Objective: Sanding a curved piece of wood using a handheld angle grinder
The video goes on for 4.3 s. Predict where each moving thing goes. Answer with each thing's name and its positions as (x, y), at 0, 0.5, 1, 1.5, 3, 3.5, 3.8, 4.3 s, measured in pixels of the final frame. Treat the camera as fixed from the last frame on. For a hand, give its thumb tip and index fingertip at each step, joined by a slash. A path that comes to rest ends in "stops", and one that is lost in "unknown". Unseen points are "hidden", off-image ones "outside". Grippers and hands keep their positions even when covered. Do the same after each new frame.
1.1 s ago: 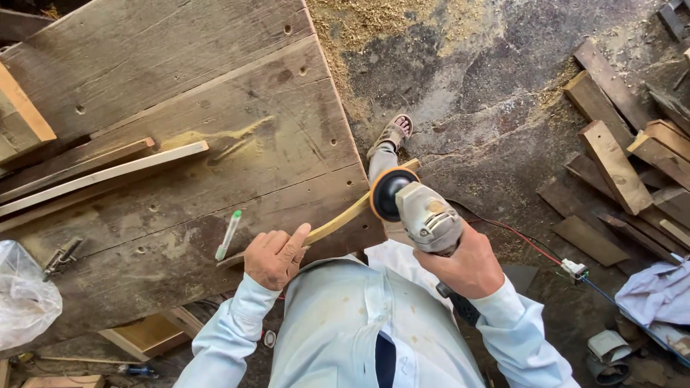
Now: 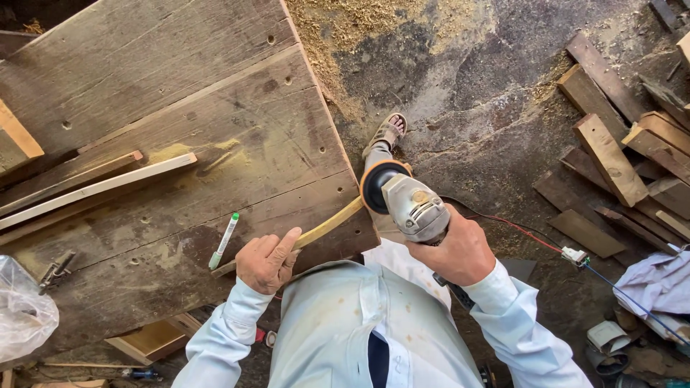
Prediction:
curved wooden strip: (326, 227) (331, 222) (326, 224) (331, 221) (264, 173) (253, 197) stops
angle grinder with orange sanding disc: (413, 209) (451, 188) (409, 209) (444, 192) (535, 263) (427, 317) outside outside
left hand: (295, 252)/(300, 228) (294, 251)/(298, 228) (294, 250)/(298, 227) (294, 251)/(298, 228) (265, 206)/(246, 224) (491, 247)/(516, 210) (472, 300)/(489, 220) (382, 197)/(375, 171)
right hand: (407, 240)/(432, 221) (441, 219)/(477, 209) (403, 237)/(423, 219) (434, 223)/(470, 210) (547, 247)/(534, 225) (587, 189)/(531, 156) (576, 125)/(491, 107) (386, 126)/(388, 87)

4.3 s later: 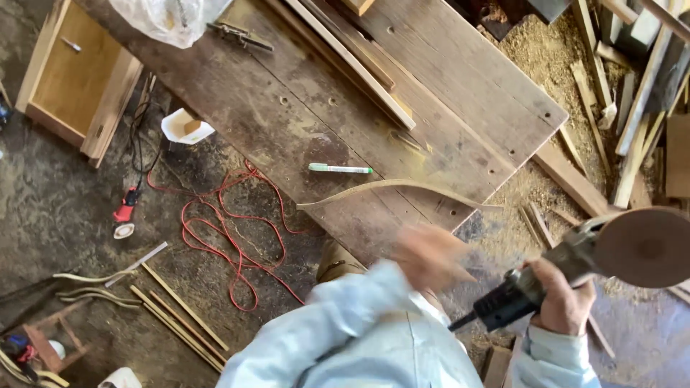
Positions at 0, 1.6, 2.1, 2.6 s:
curved wooden strip: (397, 182) (98, 183) (59, 161) outside
angle grinder with orange sanding disc: (566, 269) (207, 102) (152, 52) hidden
left hand: (472, 279)/(472, 263) (55, 254)/(46, 254) (15, 222)/(16, 221) outside
right hand: (540, 259)/(553, 248) (411, 124)/(422, 104) unknown

